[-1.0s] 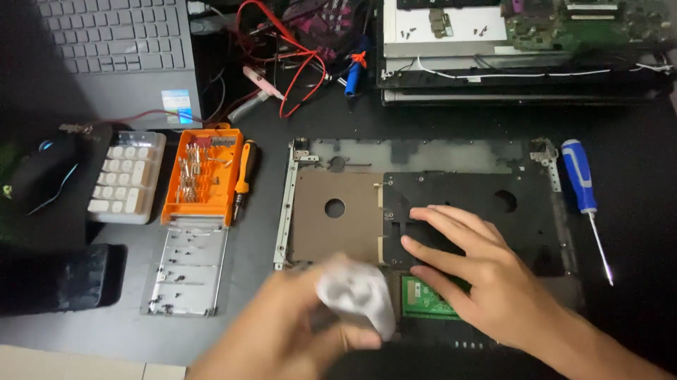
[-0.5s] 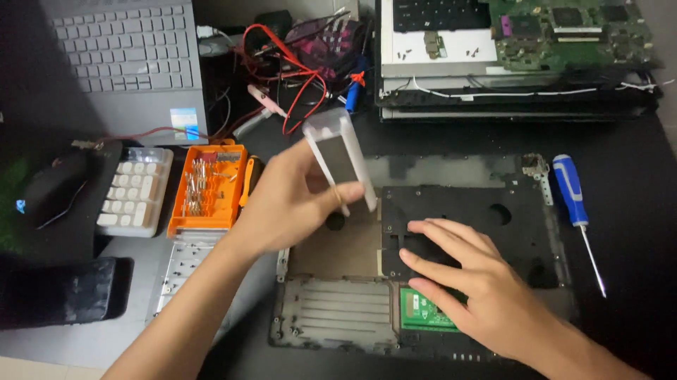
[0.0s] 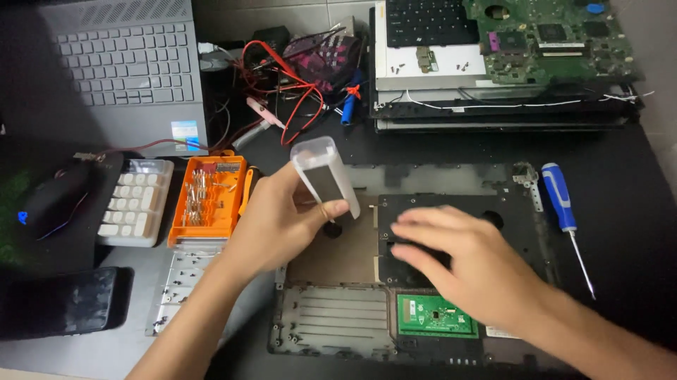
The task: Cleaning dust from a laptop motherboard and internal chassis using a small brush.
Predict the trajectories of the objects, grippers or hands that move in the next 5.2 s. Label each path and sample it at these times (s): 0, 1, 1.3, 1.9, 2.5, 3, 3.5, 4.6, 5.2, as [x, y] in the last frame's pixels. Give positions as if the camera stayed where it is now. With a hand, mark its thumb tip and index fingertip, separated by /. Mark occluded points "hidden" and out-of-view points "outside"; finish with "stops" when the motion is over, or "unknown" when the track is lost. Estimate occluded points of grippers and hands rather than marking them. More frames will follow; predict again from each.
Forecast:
white plastic cleaning brush: [325, 178] [316, 220] [313, 224] [310, 224] [341, 201] [349, 193] [283, 163] [296, 246] [331, 244]
left hand: [346, 205]/[340, 183] [334, 238]/[327, 226] [332, 241]/[323, 223] [331, 241]/[323, 223] [358, 234]/[363, 192] [367, 228]/[374, 182] [299, 190]/[297, 158] [310, 284]/[318, 232] [348, 280]/[360, 234]
right hand: [398, 252]/[391, 228] [376, 117]/[366, 113] [336, 140]/[333, 143] [340, 152]/[330, 140] [396, 275]/[391, 222] stops

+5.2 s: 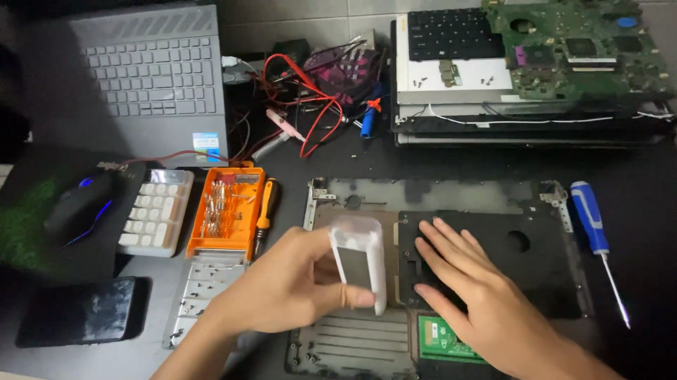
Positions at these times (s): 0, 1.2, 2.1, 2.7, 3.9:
white plastic cleaning brush: [359, 263] [414, 193] [437, 255] [458, 174] [511, 209]
left hand: [376, 301]/[387, 253] [432, 224]/[423, 206] [459, 298]/[469, 245] [472, 206]/[472, 154] [518, 247]/[518, 210]
right hand: [420, 295]/[416, 238] outside/[412, 355] outside/[429, 358] outside/[459, 363] [485, 371]/[491, 360]

